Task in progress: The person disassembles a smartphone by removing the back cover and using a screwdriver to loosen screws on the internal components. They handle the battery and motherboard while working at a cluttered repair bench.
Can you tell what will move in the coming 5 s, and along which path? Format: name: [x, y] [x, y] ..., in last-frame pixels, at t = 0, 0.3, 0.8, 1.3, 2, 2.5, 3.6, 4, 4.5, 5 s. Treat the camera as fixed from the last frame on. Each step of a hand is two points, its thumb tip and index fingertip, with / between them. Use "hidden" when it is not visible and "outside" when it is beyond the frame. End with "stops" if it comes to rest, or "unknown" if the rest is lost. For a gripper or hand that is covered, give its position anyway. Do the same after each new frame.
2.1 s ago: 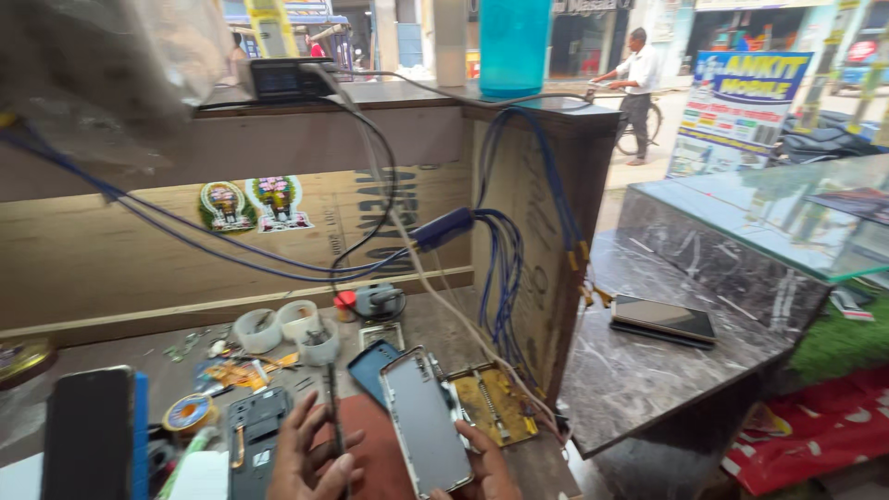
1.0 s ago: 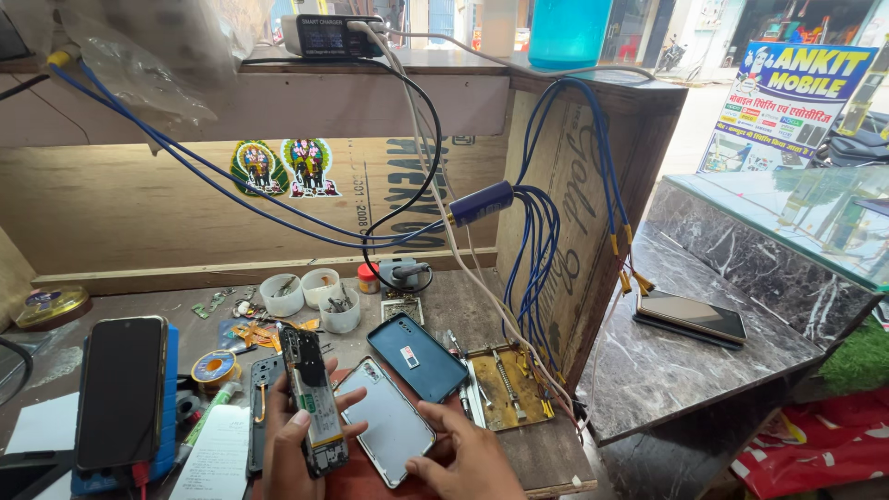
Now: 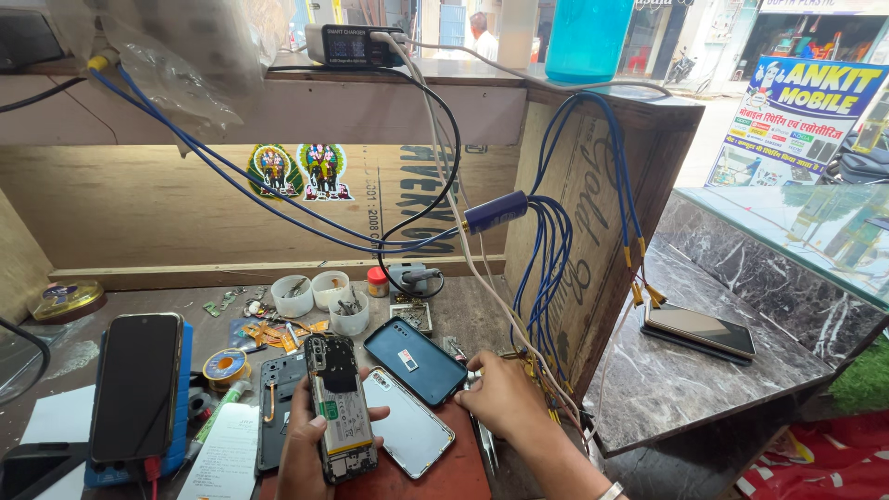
opened smartphone with exposed battery: [340, 407] [342, 411] [339, 409] [351, 420] [346, 422] [358, 420] [349, 413] stops
silver precision screwdriver with pink cap: [472, 378] [470, 366] [489, 351] [474, 406] [476, 416] [477, 438] [458, 438] [454, 437] [486, 420] [459, 424]
left hand: [327, 422]/[325, 361] [327, 421]/[326, 362] [324, 423]/[324, 362] [301, 407]/[353, 365] [300, 403]/[356, 369] [309, 403]/[363, 369] [301, 397]/[343, 369] stops
right hand: [461, 401]/[474, 371] [470, 392]/[481, 362] [491, 362]/[491, 340] [470, 416]/[466, 396] [473, 433]/[465, 412] [467, 442]/[466, 421] [450, 434]/[446, 434] [449, 434]/[445, 433] [475, 421]/[469, 407] [459, 427]/[453, 412]

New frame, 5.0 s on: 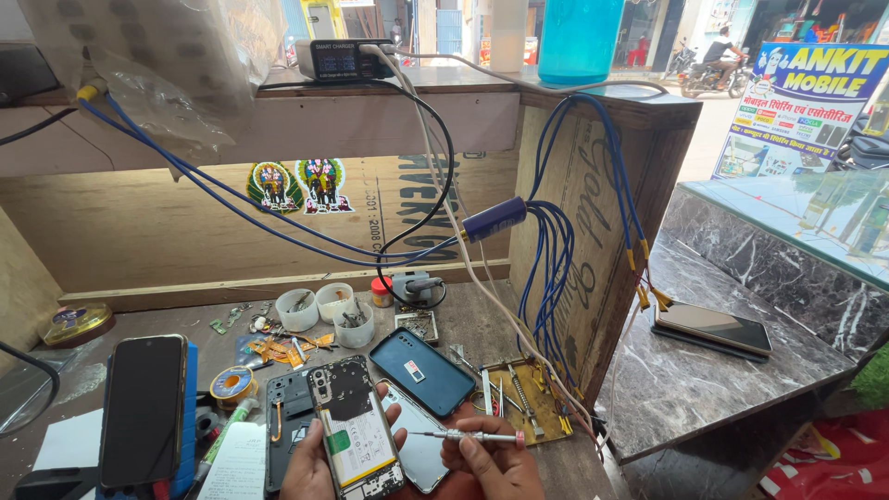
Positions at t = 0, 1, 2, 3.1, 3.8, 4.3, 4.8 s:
silver precision screwdriver with pink cap: [469, 436] [441, 460] [444, 418] [437, 429] [419, 425] [414, 425] [412, 420]
right hand: [469, 440]/[463, 425] [433, 460]/[429, 453] [436, 431]/[493, 372] [432, 441]/[467, 385] [416, 437]/[427, 391] [413, 423]/[427, 382] [417, 421]/[424, 375]

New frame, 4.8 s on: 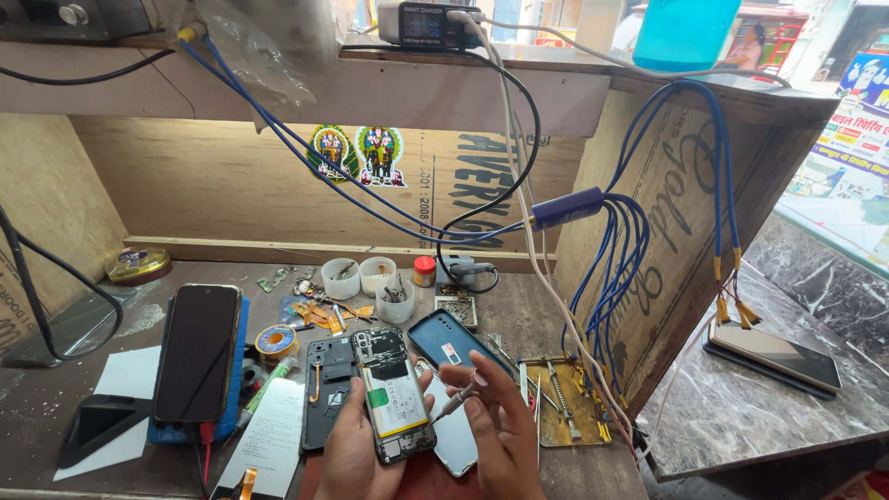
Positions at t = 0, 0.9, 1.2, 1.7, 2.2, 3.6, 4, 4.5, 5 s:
left hand: [351, 375]/[397, 354] [348, 377]/[390, 354] [347, 378]/[388, 355] [346, 378]/[388, 354] [347, 377]/[387, 353] [347, 376]/[388, 352] [345, 376]/[389, 352] [337, 375]/[382, 350] [333, 373]/[386, 353]
right hand: [462, 401]/[473, 358] [448, 405]/[480, 351] [446, 402]/[486, 347] [455, 406]/[491, 346] [455, 415]/[490, 351] [443, 421]/[462, 375] [464, 412]/[474, 373] [448, 419]/[472, 372] [448, 410]/[474, 359]

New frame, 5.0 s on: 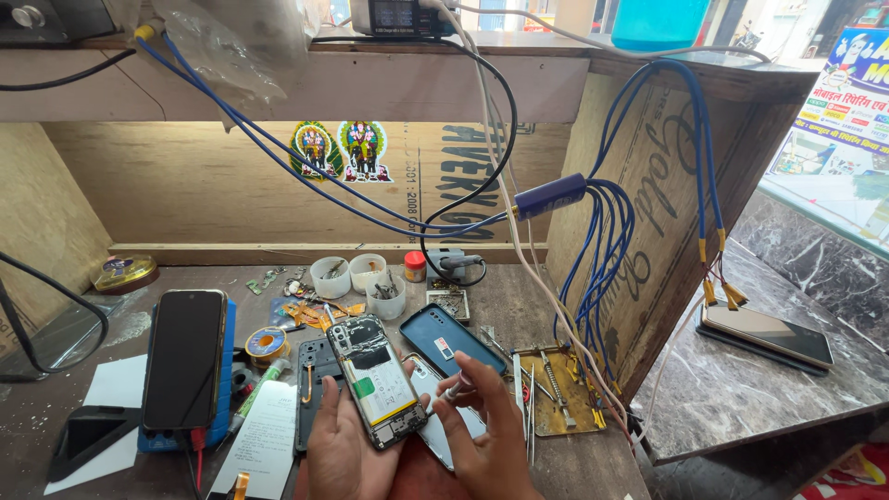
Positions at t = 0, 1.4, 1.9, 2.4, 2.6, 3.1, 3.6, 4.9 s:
silver precision screwdriver with pink cap: [450, 393] [460, 380] [463, 379] [462, 377] [458, 387] [450, 396] [446, 404] [450, 395]
left hand: [319, 373]/[375, 349] [340, 378]/[377, 352] [386, 391]/[381, 347] [383, 387]/[381, 346] [357, 377]/[383, 344] stops
right hand: [439, 404]/[462, 351] [455, 395]/[488, 339] [460, 392]/[490, 335] [458, 391]/[489, 335] [449, 405]/[484, 347] [443, 414]/[468, 354] [429, 419]/[448, 369] [436, 409]/[459, 357]

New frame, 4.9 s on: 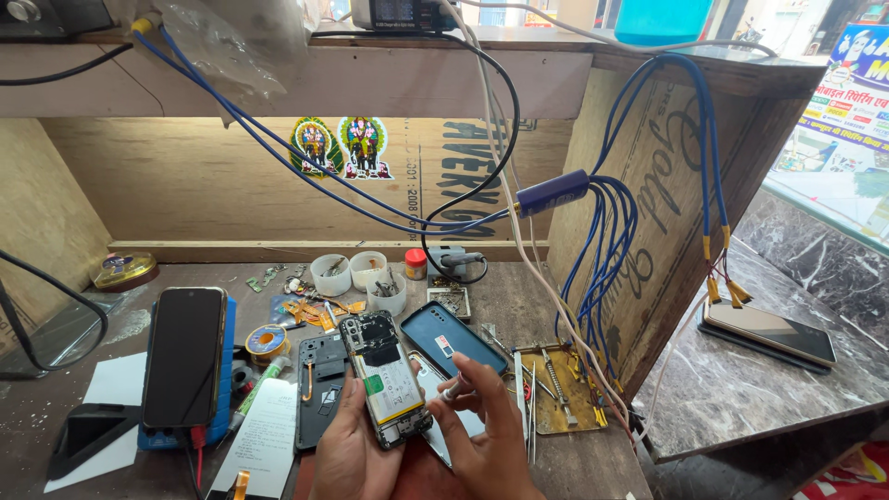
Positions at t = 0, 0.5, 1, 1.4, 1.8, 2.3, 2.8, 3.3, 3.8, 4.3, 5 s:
silver precision screwdriver with pink cap: [450, 393] [451, 388] [450, 391] [445, 393] [455, 381] [463, 376] [473, 367] [452, 377] [438, 395] [450, 387] [450, 387]
right hand: [435, 407]/[459, 354] [435, 408]/[465, 351] [436, 404]/[468, 344] [431, 407]/[464, 343] [440, 403]/[478, 337] [456, 392]/[485, 323] [454, 375]/[475, 337] [440, 394]/[492, 326] [431, 416]/[460, 356] [429, 405]/[462, 350] [432, 403]/[464, 348]

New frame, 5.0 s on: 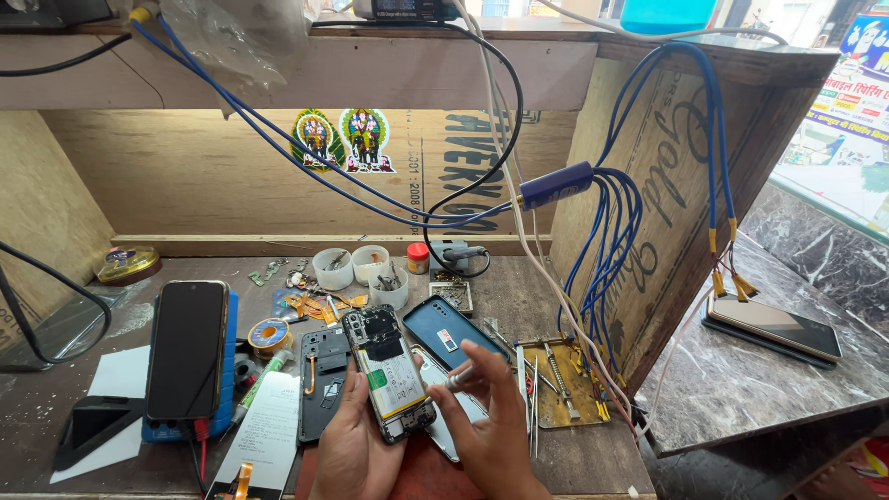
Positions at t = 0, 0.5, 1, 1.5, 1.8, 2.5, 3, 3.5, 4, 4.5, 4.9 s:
silver precision screwdriver with pink cap: [451, 382] [443, 386] [446, 382] [455, 379] [442, 392] [444, 394] [433, 400] [424, 407] [411, 408] [408, 422] [399, 422]
right hand: [434, 398]/[465, 343] [436, 405]/[462, 349] [429, 398]/[465, 339] [439, 398]/[481, 334] [430, 414]/[466, 341] [426, 420]/[463, 346] [418, 427]/[451, 352] [405, 424]/[425, 374] [415, 412]/[418, 364] [396, 428]/[398, 395] [401, 426]/[396, 389]

